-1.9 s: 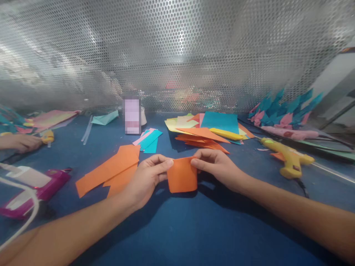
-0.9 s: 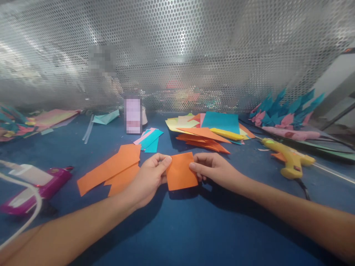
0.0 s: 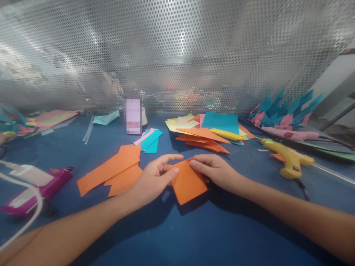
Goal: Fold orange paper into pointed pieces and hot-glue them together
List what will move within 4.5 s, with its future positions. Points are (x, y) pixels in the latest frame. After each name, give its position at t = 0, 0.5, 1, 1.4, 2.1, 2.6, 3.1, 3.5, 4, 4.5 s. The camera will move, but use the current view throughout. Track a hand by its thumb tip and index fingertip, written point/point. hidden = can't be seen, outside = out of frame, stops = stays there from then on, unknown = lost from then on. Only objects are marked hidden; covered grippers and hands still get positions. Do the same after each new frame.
square orange paper sheet: (188, 182) (171, 168) (173, 168) (174, 167) (184, 170) (199, 173) (190, 182) (188, 184) (187, 187) (189, 181)
left hand: (184, 168)/(184, 158) (166, 148)/(163, 153) (171, 152)/(167, 155) (162, 144)/(174, 150) (174, 170)/(178, 143) (167, 174)/(185, 170) (166, 177)/(174, 187) (179, 190)/(185, 185) (178, 189)/(188, 179) (176, 181)/(187, 177)
right hand: (188, 162)/(195, 174) (189, 168)/(200, 184) (188, 173)/(181, 157) (190, 161)/(184, 159) (193, 156)/(192, 159) (197, 153)/(198, 155) (198, 157)/(195, 156) (197, 156)/(193, 154) (194, 161)/(189, 162) (197, 153)/(194, 152)

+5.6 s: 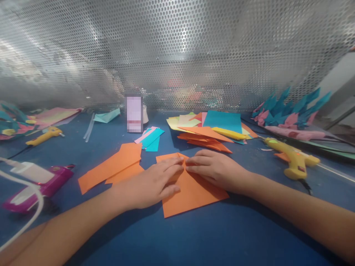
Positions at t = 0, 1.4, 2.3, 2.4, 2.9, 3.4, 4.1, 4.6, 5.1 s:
right hand: (196, 170)/(186, 171) (199, 172)/(184, 172) (199, 175)/(185, 175) (198, 177)/(185, 176) (200, 175)/(184, 176) (200, 176)/(185, 175) (190, 173)/(193, 170) (195, 168)/(202, 173) (195, 164)/(181, 158)

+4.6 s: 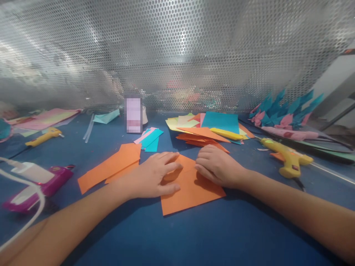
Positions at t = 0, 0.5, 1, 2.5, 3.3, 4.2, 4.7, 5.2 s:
left hand: (179, 187)/(183, 170) (179, 188)/(181, 170) (166, 159)/(167, 148) (182, 174)/(186, 177) (178, 174)/(182, 175) (172, 168)/(178, 161) (172, 170)/(178, 162) (174, 173)/(182, 164)
right hand: (193, 167)/(200, 172) (193, 163)/(179, 157) (193, 165)/(183, 163) (195, 174)/(182, 172) (193, 176)/(182, 174) stops

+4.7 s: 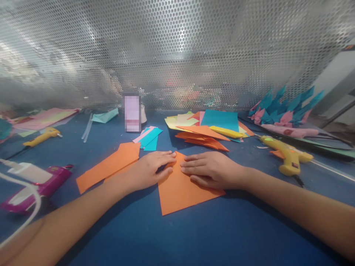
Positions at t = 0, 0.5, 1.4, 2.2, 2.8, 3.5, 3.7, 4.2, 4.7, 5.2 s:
left hand: (171, 169)/(177, 161) (173, 172)/(181, 163) (173, 173)/(181, 164) (173, 171)/(178, 160) (165, 169)/(167, 172) (172, 166)/(173, 169) (174, 162)/(174, 166) (171, 162)/(180, 157) (166, 162)/(179, 156) (166, 163)/(181, 157)

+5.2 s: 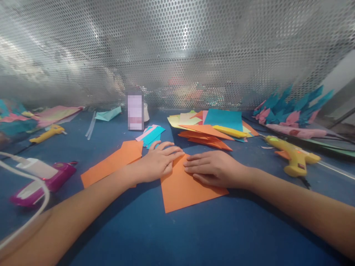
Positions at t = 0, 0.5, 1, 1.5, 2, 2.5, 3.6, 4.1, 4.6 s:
left hand: (170, 162)/(184, 156) (169, 161)/(185, 157) (169, 161)/(184, 157) (171, 160)/(182, 158) (171, 158)/(181, 159) (175, 163)/(188, 162) (176, 164)/(186, 157) stops
right hand: (194, 175)/(185, 172) (194, 173)/(185, 175) (200, 169)/(193, 168) (199, 161)/(196, 155) (201, 154)/(193, 149) (197, 154)/(193, 143) (199, 155)/(191, 161) stops

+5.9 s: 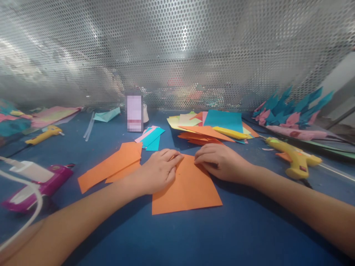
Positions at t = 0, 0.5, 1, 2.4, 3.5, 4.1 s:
square orange paper sheet: (185, 183) (185, 183) (185, 183) (185, 184) (189, 188) (194, 195)
left hand: (175, 166)/(186, 158) (174, 166)/(186, 158) (174, 167)/(185, 157) (174, 166)/(183, 162) (171, 159)/(175, 153) (174, 164)/(175, 155)
right hand: (202, 160)/(196, 167) (198, 159)/(184, 156) (202, 161)/(205, 167) (190, 171)/(186, 165) (196, 170)/(192, 174) (194, 173)/(188, 172)

